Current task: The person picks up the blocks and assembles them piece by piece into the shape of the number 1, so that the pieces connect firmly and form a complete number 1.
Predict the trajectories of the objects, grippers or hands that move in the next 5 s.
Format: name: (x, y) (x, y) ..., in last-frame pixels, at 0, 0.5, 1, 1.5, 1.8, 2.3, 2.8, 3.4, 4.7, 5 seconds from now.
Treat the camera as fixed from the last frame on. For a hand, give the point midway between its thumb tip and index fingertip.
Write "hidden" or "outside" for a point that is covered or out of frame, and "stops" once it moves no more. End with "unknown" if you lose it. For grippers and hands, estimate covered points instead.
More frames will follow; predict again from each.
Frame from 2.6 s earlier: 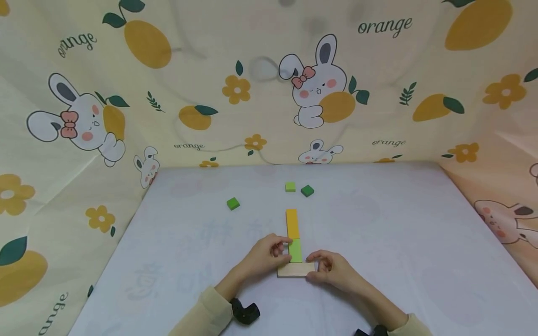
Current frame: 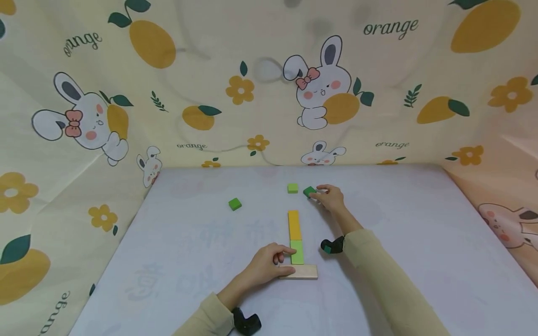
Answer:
dark green square block: (309, 191) (309, 191) (310, 191) (311, 191) (311, 191) (308, 194) (305, 198) (301, 201) stops
right hand: (319, 191) (317, 192) (318, 192) (319, 192) (319, 192) (316, 195) (313, 199) (309, 202) stops

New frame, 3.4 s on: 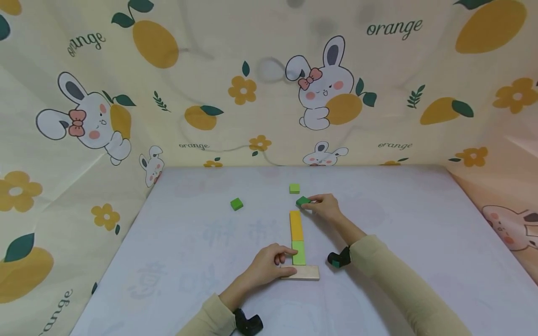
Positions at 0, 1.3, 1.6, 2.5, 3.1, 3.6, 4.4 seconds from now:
right hand: (311, 203) (306, 205) (307, 204) (307, 205) (307, 206) (309, 206) (311, 228)

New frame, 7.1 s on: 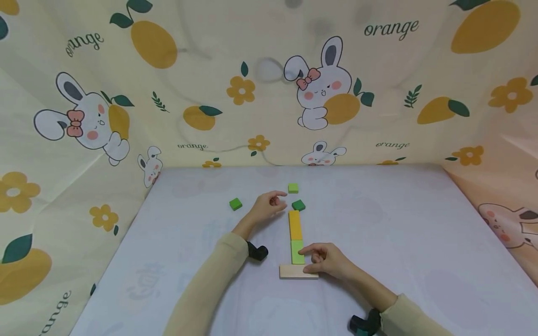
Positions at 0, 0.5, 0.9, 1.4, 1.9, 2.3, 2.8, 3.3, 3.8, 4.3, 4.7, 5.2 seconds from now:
light green square block: (293, 188) (293, 188) (293, 188) (293, 188) (293, 188) (294, 187) (293, 188) (291, 187) (292, 189) (289, 195) (288, 197) (287, 202)
left hand: (292, 200) (290, 191) (290, 187) (294, 187) (294, 187) (295, 188) (295, 188) (293, 188) (293, 190) (291, 196) (292, 198) (290, 203)

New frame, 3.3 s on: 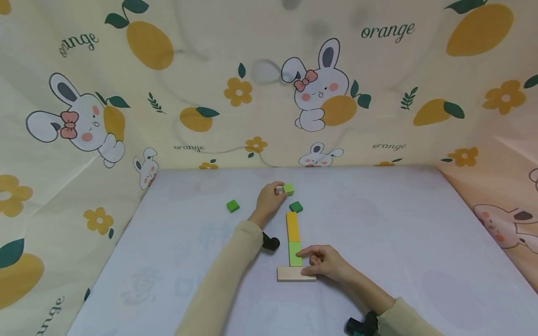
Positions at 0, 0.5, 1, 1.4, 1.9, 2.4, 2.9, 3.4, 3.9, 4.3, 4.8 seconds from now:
light green square block: (288, 189) (289, 191) (287, 196) (286, 199) (285, 204) stops
left hand: (290, 189) (291, 191) (289, 197) (289, 200) (287, 205) stops

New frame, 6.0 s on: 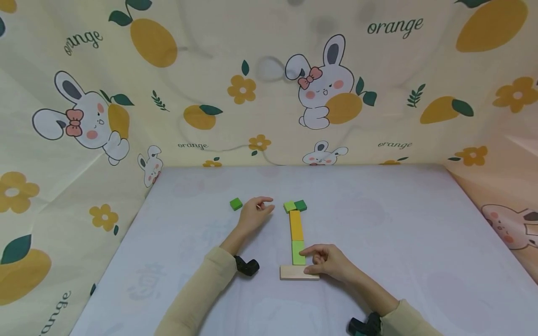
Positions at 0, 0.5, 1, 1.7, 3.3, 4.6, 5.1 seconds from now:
medium green square block: (236, 203) (236, 203) (236, 203) (236, 203) (240, 204) (251, 206) (256, 208)
left hand: (278, 203) (267, 201) (255, 201) (243, 202) (244, 204) (256, 207) (261, 208)

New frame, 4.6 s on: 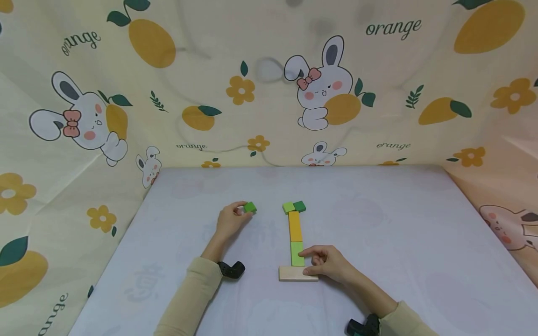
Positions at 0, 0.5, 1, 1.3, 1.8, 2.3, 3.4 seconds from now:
medium green square block: (250, 207) (255, 209) (261, 209) (264, 209) (270, 209) (273, 210) (279, 209)
left hand: (255, 208) (260, 209) (265, 209) (269, 209) (276, 210) (279, 210) (284, 210)

